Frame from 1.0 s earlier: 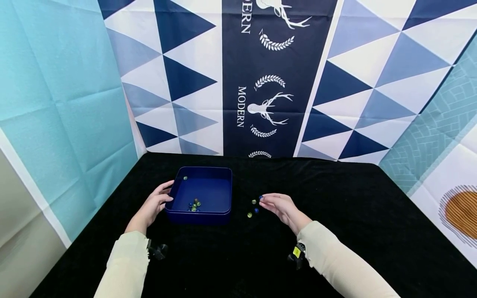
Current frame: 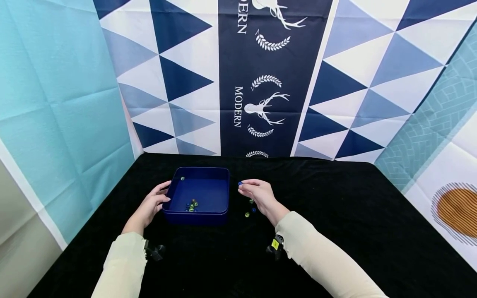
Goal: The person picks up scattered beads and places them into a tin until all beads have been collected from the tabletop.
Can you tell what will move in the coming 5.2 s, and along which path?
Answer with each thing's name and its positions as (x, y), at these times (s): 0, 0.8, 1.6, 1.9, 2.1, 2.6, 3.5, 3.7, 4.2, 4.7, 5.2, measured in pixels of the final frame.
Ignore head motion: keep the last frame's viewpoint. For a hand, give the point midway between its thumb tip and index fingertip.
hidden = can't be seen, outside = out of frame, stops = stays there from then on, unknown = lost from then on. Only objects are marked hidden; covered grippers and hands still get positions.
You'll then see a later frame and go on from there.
blue glass bead: (240, 183) (222, 176) (207, 173) (189, 184) (189, 184) (189, 184) (189, 184) (189, 184) (189, 184) hidden hidden
right hand: (248, 186) (229, 178) (217, 173) (220, 175) (225, 178) (240, 188) (269, 208) (272, 211) (267, 209) (262, 209) (260, 210)

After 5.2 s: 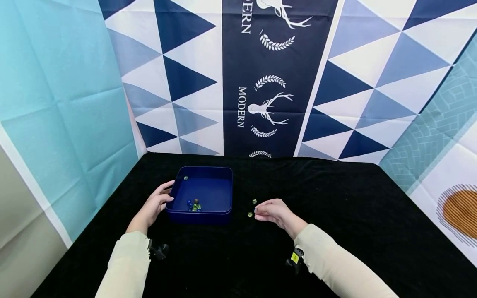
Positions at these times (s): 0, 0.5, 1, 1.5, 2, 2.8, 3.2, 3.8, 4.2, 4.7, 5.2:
blue glass bead: (256, 209) (255, 203) (252, 192) (240, 183) (226, 179) (211, 173) (208, 177) (193, 198) stops
right hand: (264, 210) (264, 203) (262, 193) (248, 184) (234, 179) (218, 175) (214, 175) (226, 182) (236, 195) (247, 212) (261, 216)

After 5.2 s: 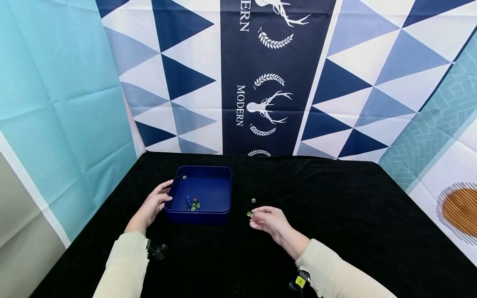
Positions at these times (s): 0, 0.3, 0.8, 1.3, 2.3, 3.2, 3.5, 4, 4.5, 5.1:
green glass bead: (249, 214) (249, 214) (248, 214) (245, 210) (239, 191) (215, 179) (210, 179) (204, 178) (186, 198) (186, 198)
right hand: (260, 215) (261, 213) (256, 214) (253, 212) (249, 191) (226, 177) (220, 177) (214, 177) (220, 178) (240, 179)

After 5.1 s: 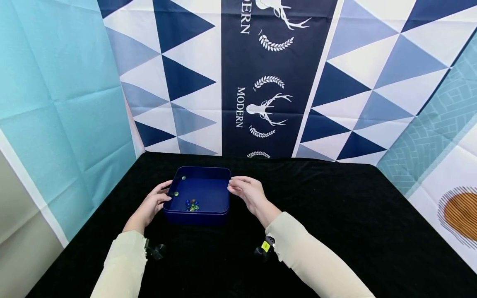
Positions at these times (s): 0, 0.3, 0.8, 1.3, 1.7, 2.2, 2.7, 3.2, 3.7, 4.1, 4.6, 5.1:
green glass bead: (252, 202) (252, 202) (252, 202) (252, 202) (251, 202) (249, 200) (250, 194) (249, 187) (240, 179) (231, 174) (217, 178) (210, 178)
right hand: (239, 180) (248, 182) (257, 193) (260, 201) (259, 203) (257, 201) (258, 195) (257, 187) (249, 180) (240, 175) (226, 177) (218, 178)

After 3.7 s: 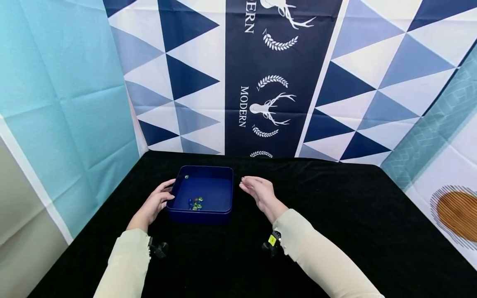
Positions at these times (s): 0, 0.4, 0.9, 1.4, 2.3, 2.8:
green glass bead: (243, 179) (234, 174) (220, 178) (213, 177) (185, 191) (185, 191)
right hand: (252, 180) (243, 174) (229, 177) (221, 178) (222, 180) (234, 183)

